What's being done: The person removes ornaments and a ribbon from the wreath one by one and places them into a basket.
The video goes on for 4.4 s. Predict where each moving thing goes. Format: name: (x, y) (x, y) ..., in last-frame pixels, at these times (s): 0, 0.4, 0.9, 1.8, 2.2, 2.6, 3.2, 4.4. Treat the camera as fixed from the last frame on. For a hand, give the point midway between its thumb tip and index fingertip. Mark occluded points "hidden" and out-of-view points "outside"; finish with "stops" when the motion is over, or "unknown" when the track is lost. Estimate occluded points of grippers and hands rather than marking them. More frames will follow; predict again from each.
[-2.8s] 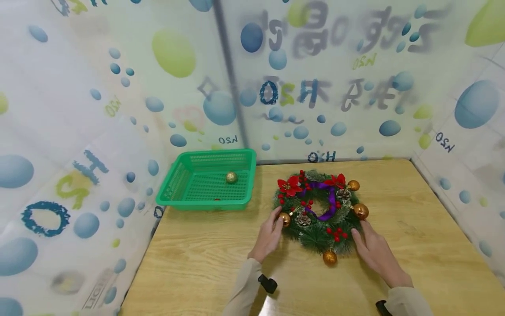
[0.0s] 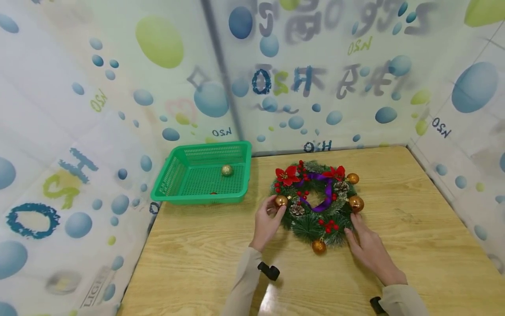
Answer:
shiny gold ball ornament: (281, 202) (289, 194) (297, 187) (278, 179) (258, 171) (233, 170) (214, 172) (202, 171)
left hand: (277, 200) (285, 193) (291, 186) (274, 177) (253, 170) (229, 169) (210, 171) (198, 169)

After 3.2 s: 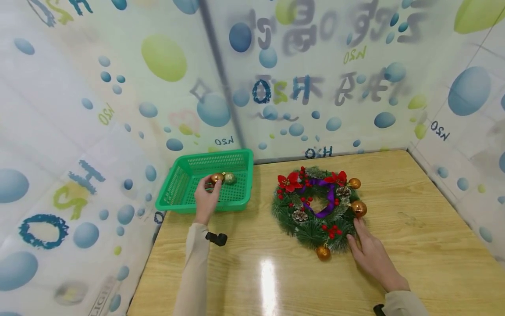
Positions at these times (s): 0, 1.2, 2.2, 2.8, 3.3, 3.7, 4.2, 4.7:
shiny gold ball ornament: (217, 179) (205, 179) (214, 174) stops
left hand: (213, 178) (201, 177) (224, 180) (247, 182) (265, 192) (274, 203) (276, 209) (277, 208)

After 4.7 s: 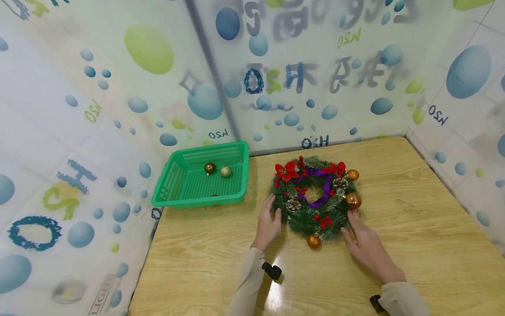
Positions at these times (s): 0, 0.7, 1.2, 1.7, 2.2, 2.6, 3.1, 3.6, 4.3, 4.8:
matte orange-gold ball ornament: (314, 241) (300, 235) (298, 233) (299, 234) (297, 233) (292, 229) (288, 228) stops
left hand: (273, 201) (271, 191) (268, 196) (275, 210) (274, 206) (272, 201) (270, 199) (271, 202) (270, 203) (269, 198)
right hand: (341, 219) (333, 223) (347, 214) (349, 200) (348, 200) (345, 204) (343, 207) stops

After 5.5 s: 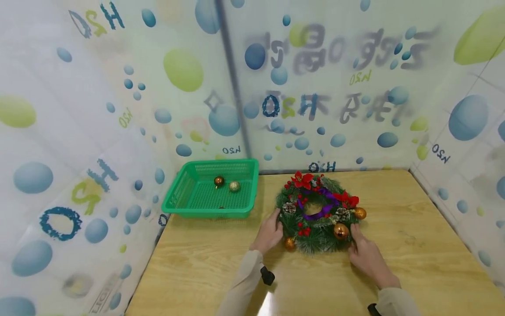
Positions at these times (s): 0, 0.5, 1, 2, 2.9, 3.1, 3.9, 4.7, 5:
matte orange-gold ball ornament: (290, 244) (288, 242) (286, 239) (278, 232) hidden hidden hidden hidden hidden
left hand: (276, 214) (276, 213) (276, 210) (273, 204) (274, 215) (275, 218) (275, 218) (273, 213) (273, 213)
right hand: (348, 236) (347, 236) (346, 237) (338, 245) (359, 210) (348, 204) (342, 207) (345, 217) (346, 220)

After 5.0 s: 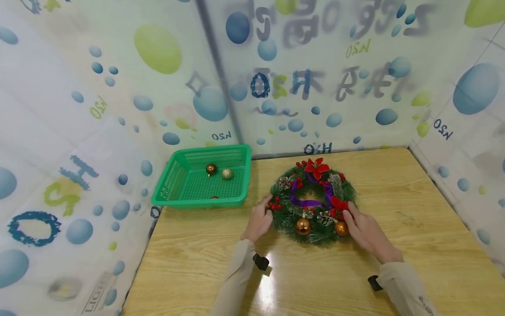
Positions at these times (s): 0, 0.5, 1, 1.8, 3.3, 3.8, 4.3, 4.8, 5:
matte orange-gold ball ornament: hidden hidden (264, 205) (261, 205) (256, 204) (256, 208) (254, 210) (251, 204) (246, 200)
left hand: (267, 201) (266, 200) (260, 204) (259, 204) (255, 202) (255, 206) (253, 208) (250, 202) (244, 198)

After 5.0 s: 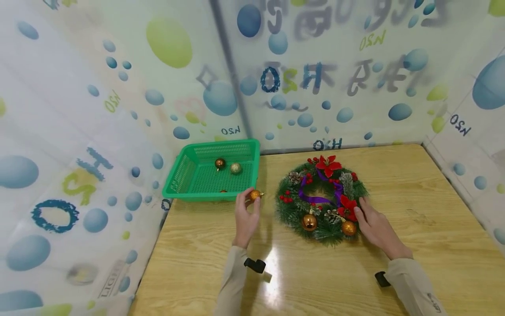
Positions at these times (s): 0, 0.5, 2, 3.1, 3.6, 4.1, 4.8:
matte orange-gold ball ornament: (255, 195) (241, 182) (211, 168) (207, 193) stops
left hand: (252, 193) (239, 180) (209, 164) (224, 166) (255, 184) (275, 209) (279, 216)

